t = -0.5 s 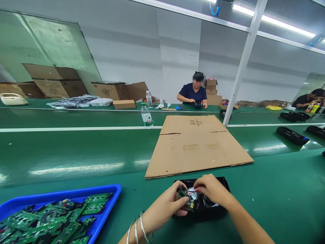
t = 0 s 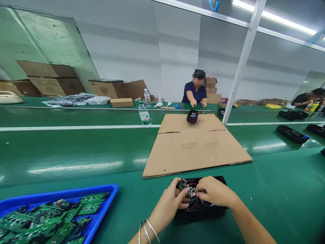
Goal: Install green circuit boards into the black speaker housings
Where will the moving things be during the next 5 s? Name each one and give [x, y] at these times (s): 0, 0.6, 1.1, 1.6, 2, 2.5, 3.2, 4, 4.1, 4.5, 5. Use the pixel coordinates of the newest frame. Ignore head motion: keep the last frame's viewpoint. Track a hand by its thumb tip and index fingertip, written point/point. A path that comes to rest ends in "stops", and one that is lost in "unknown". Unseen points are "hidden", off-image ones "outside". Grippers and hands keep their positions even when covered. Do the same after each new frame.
left hand: [192, 187]/[186, 185] [191, 189]/[189, 185] [187, 187]/[191, 184] [187, 190]/[191, 186] [189, 192]/[192, 191] [185, 194]/[188, 192] [186, 187]/[183, 181] [184, 189]/[186, 178] [184, 189]/[187, 178] [186, 189]/[192, 177] [187, 189]/[192, 182]
right hand: [197, 195]/[194, 199] [195, 195]/[196, 202] [192, 192]/[193, 187] [193, 195]/[194, 187] [196, 211]/[189, 194] [196, 191]/[195, 182] [197, 187]/[193, 189] [193, 192]/[192, 198] [193, 192]/[191, 198] [192, 192]/[188, 189] [191, 193]/[189, 191]

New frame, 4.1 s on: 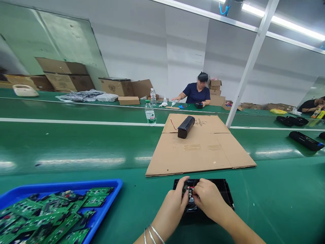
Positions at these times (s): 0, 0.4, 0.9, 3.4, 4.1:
black speaker housing: [186, 126] [186, 126] [186, 126] [196, 129] hidden
left hand: [186, 190]/[189, 178] [189, 190]/[195, 178] [190, 190]/[195, 183] [193, 137]/[195, 137] unknown
right hand: [195, 193]/[193, 199] [194, 194]/[190, 190] [193, 194]/[192, 193] [214, 180]/[213, 170] [223, 173]/[223, 167]

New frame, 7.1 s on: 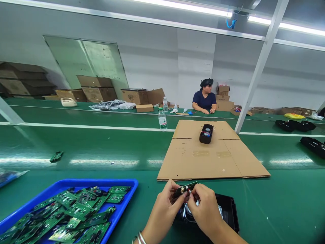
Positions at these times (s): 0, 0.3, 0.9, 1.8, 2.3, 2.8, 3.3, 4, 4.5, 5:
green circuit board: [184, 190] [187, 188] [189, 187] [193, 201] [192, 198] [193, 199] [191, 195] [194, 199] [194, 198] [196, 201]
left hand: [188, 192]/[181, 195] [188, 191]/[189, 186] [188, 189]/[191, 192] [195, 208]/[194, 194] [195, 201]/[192, 189] [197, 204]/[196, 190] [194, 198]/[194, 185] [196, 204]/[199, 190] [195, 202]/[198, 189] [193, 205]/[201, 193]
right hand: [193, 195]/[193, 202] [194, 193]/[193, 202] [194, 189]/[190, 198] [223, 222]/[218, 235] [204, 202]/[198, 202] [200, 208]/[198, 213] [207, 198]/[204, 204] [200, 207]/[199, 214] [201, 206]/[200, 214] [200, 206]/[200, 211]

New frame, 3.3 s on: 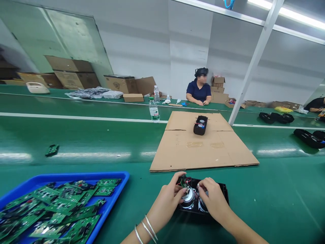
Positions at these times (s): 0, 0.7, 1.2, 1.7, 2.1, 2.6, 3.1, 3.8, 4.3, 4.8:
green circuit board: [184, 184] [187, 188] [187, 187] [190, 190] [190, 191] [180, 182] [179, 185] [183, 188] [184, 187] [189, 193]
left hand: [188, 187]/[187, 175] [189, 193]/[192, 179] [189, 191]/[191, 179] [187, 193]/[195, 182] [188, 192]/[195, 183] [180, 183]/[181, 174] [182, 187]/[182, 182] [188, 188]/[186, 185] [187, 188]/[187, 184] [187, 194]/[194, 192]
right hand: [200, 186]/[197, 191] [193, 194]/[192, 201] [194, 194]/[193, 201] [193, 194]/[193, 198] [194, 194]/[193, 198] [199, 192]/[194, 194] [198, 188]/[193, 190] [194, 194]/[192, 201] [194, 193]/[192, 200] [194, 196]/[194, 202]

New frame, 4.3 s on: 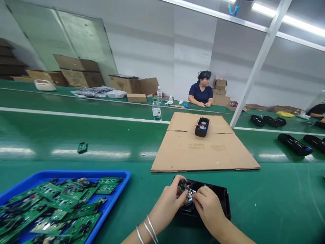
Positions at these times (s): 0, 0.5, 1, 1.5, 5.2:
black speaker housing: [202, 201] [202, 201] [202, 201] [199, 202] [295, 195]
green circuit board: [185, 189] [190, 195] [191, 195] [185, 191] hidden
black speaker housing: [202, 127] [202, 127] [202, 127] [202, 127] [202, 172]
left hand: [188, 190]/[188, 186] [188, 196]/[195, 194] [189, 195]/[195, 195] [187, 191]/[189, 188] [183, 188]/[187, 174]
right hand: [195, 195]/[192, 203] [194, 198]/[194, 204] [194, 201]/[192, 201] [201, 233]/[195, 182] [232, 162]/[233, 160]

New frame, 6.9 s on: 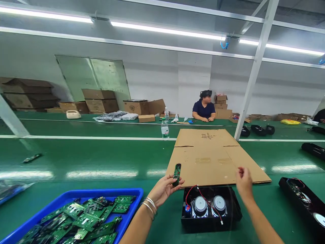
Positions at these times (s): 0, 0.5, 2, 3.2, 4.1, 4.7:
green circuit board: [177, 174] [176, 176] [193, 178] [191, 200] [194, 190] [195, 189]
left hand: [178, 181]/[178, 177] [181, 181]/[177, 176] [189, 188]/[193, 184] [195, 210]/[195, 197] [201, 195]/[197, 187] [200, 194]/[196, 188]
right hand: [236, 171]/[231, 173] [194, 179]/[189, 180] [197, 184]/[193, 185] [223, 201]/[210, 209] [210, 189]/[207, 191] [208, 193]/[205, 196]

